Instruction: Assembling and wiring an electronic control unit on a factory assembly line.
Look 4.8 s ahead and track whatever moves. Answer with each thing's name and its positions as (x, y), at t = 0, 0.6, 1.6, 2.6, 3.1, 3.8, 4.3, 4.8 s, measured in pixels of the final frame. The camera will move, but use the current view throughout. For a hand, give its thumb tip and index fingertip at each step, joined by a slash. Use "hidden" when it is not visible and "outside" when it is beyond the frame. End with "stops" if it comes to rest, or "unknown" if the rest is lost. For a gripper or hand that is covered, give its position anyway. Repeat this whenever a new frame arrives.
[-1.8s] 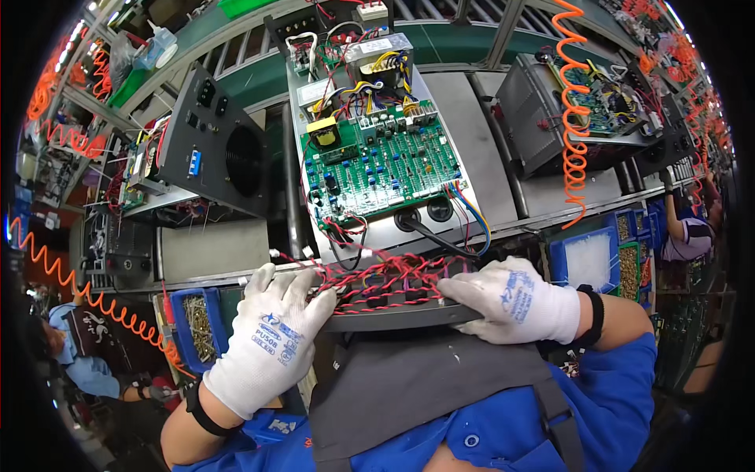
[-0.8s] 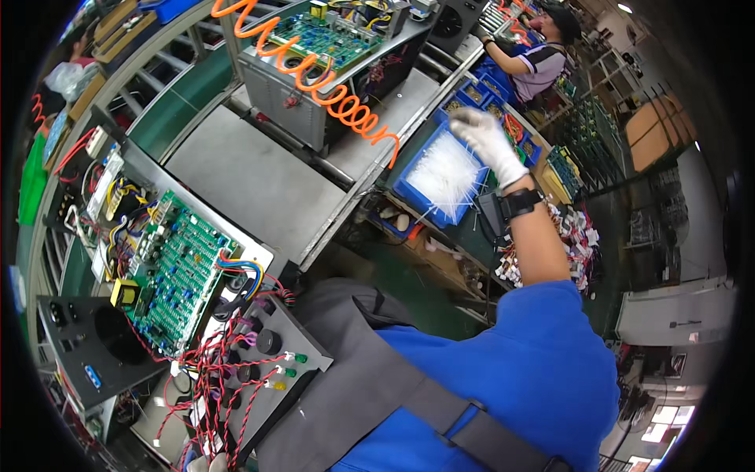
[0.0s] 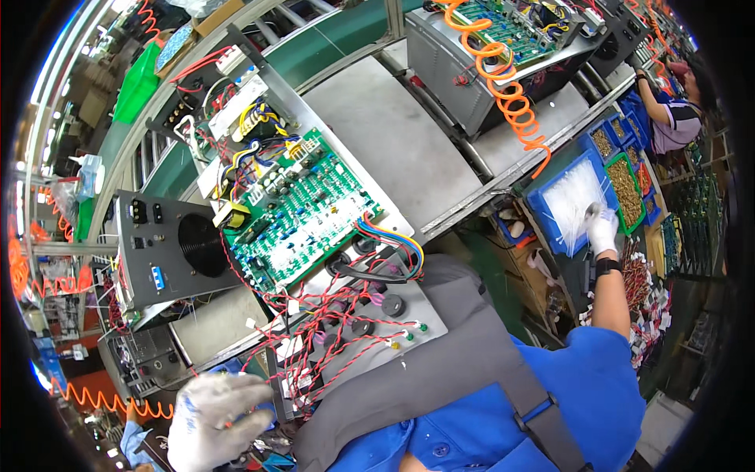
white cable tie: (589, 210) (424, 229) hidden (381, 176) hidden hidden hidden hidden
multicolored wire bundle: (401, 241) (400, 238) hidden hidden hidden (364, 235) (366, 236) (374, 228)
left hand: (268, 414)/(264, 397) (382, 289)/(375, 269) (368, 224)/(378, 216) (349, 228)/(366, 172) (371, 226)/(375, 217) (368, 235)/(371, 226) (363, 255)/(362, 207) (373, 244)/(371, 214)
right hand: (589, 214)/(588, 215) (431, 250)/(424, 261) (394, 194)/(382, 194) (396, 160)/(387, 160) (363, 185)/(357, 186) (377, 233)/(369, 240) (382, 226)/(371, 226) (380, 230)/(370, 231)

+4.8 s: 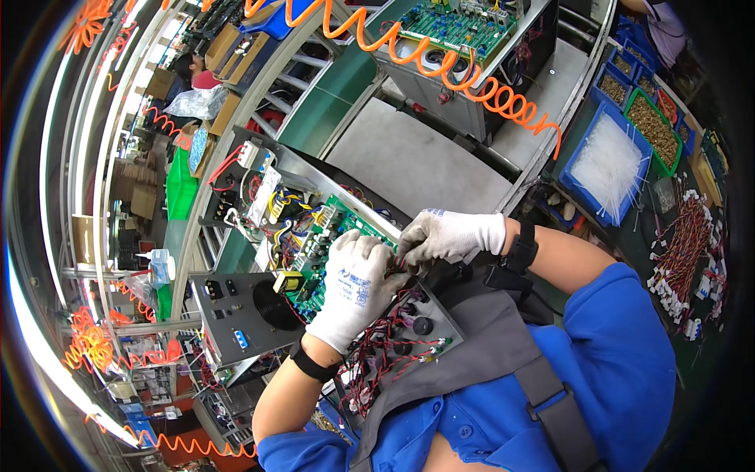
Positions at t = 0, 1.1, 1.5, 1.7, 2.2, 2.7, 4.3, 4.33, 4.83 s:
gray front panel with knobs and meters: (389, 348) (389, 348) (389, 348) (389, 348) (389, 348) (389, 348) (389, 348) (389, 348) (397, 362)
left hand: (401, 278)/(390, 256) (391, 276)/(382, 275) (423, 288)/(414, 284) (418, 282)/(410, 280) (410, 286)/(415, 274) (416, 273)/(423, 250) (388, 246)/(368, 203) (364, 251)/(344, 212) (348, 395)/(361, 404)
right hand: (407, 264)/(400, 267) (405, 272)/(396, 266) (412, 260)/(411, 254) (414, 234)/(406, 235) (413, 241)/(407, 240) (418, 252)/(414, 243) (438, 264)/(440, 267) (443, 260)/(445, 262) (465, 295)/(433, 292)

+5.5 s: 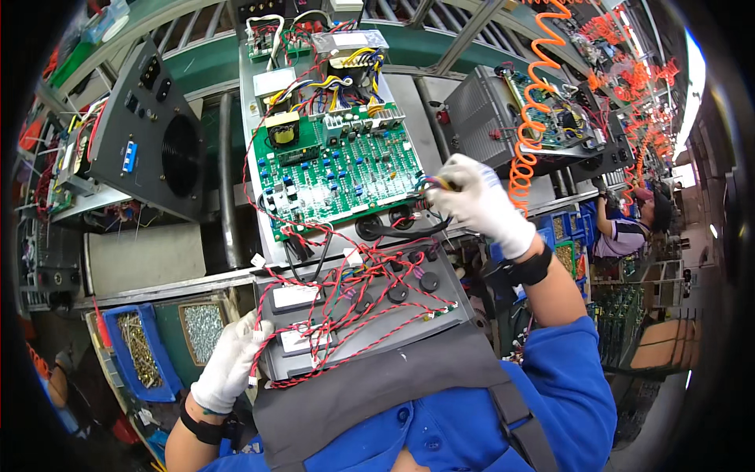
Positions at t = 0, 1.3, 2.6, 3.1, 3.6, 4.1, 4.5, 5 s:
gray front panel with knobs and meters: (360, 312) (372, 296) stops
multicolored wire bundle: (436, 184) hidden (455, 191) stops
red-black twisted wire with white connector: hidden hidden hidden hidden (374, 257) (391, 256) (400, 158) (426, 198)
red-black twisted wire with white connector: hidden hidden hidden hidden hidden (462, 188) (469, 157) (441, 179)
left hand: (272, 335)/(273, 335) (279, 190)/(289, 161) (347, 316)/(356, 292) (335, 289)/(340, 259) (252, 320)/(237, 318) (338, 289)/(356, 251) (307, 176)/(350, 101) (399, 160)/(437, 125)
right hand: (424, 207)/(433, 197) (387, 242)/(386, 239) (396, 250)/(390, 232) (387, 263)/(376, 243) (401, 257)/(401, 247) (431, 237)/(443, 236) (433, 199)/(422, 223) (403, 161)/(401, 152)

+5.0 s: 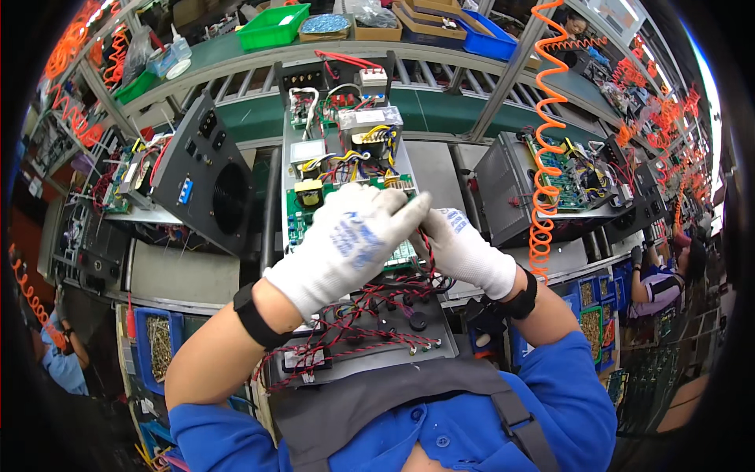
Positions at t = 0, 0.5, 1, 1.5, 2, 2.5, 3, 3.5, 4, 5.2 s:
red-black twisted wire with white connector: (422, 262) (422, 274) (421, 280) hidden hidden hidden hidden hidden hidden hidden
red-black twisted wire with white connector: (427, 245) (363, 233) (324, 240) (351, 216) (434, 236) (431, 234) (421, 236) (425, 222) (425, 222) hidden
red-black twisted wire with white connector: hidden hidden hidden hidden hidden hidden hidden (362, 290) (372, 290) (417, 233)
left hand: (389, 228)/(421, 198) (337, 210)/(341, 193) (296, 221)/(308, 220) (329, 218)/(332, 200) (358, 310)/(364, 300) (354, 299)/(348, 290) (360, 368)/(360, 359) (351, 299)/(353, 287) (366, 296)/(363, 292) (334, 269)/(331, 289)
right hand: (403, 228)/(404, 220) (407, 258)/(406, 250) (415, 262)/(417, 256) (367, 211)/(352, 216) (428, 212)/(441, 207) (426, 210)/(430, 203) (408, 210)/(411, 200) (374, 285)/(374, 277) (387, 320)/(383, 306) (417, 186)/(394, 210)

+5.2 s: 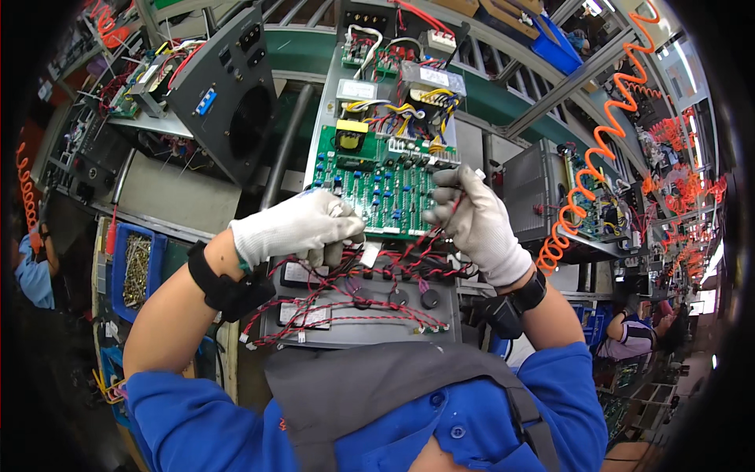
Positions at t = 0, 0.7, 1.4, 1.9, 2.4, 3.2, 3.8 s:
red-black twisted wire with white connector: (454, 210) (439, 247) (433, 260) (432, 261) hidden hidden hidden
red-black twisted wire with white connector: hidden (393, 195) (381, 212) (382, 211) (405, 225) (413, 253) (417, 253)
left hand: (359, 224)/(348, 245) (403, 205)/(405, 201) (389, 200)/(384, 219) (386, 201)/(383, 217) (383, 203)/(367, 205) (278, 248)/(281, 233) (253, 279)/(265, 273)
right hand: (469, 162)/(436, 179) (430, 213)/(429, 206) (428, 233)/(428, 224) (426, 237)/(429, 228) (409, 187)/(402, 189) (432, 235)/(429, 229) (423, 227)/(417, 223)

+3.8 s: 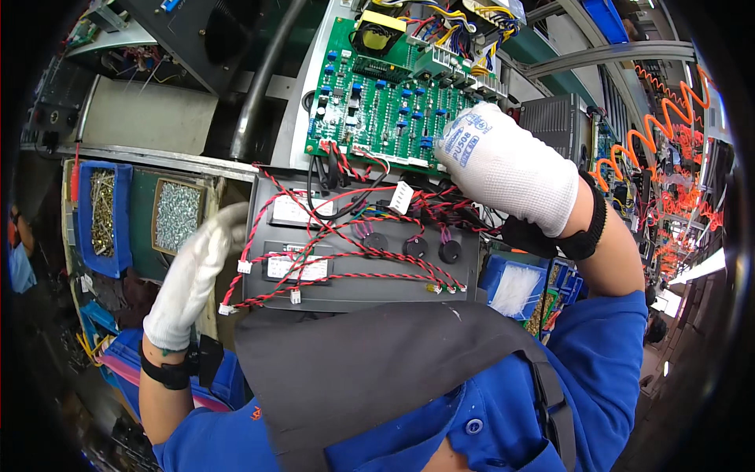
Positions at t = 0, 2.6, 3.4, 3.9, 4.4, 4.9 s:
long red-black twisted LED wires: (354, 275) hidden (585, 194) (399, 65) (568, 25) (522, 50)
left hand: (229, 227)/(244, 208) (406, 237)/(446, 217) (407, 224)/(429, 177) (323, 306)/(343, 262) (540, 52)/outside unknown

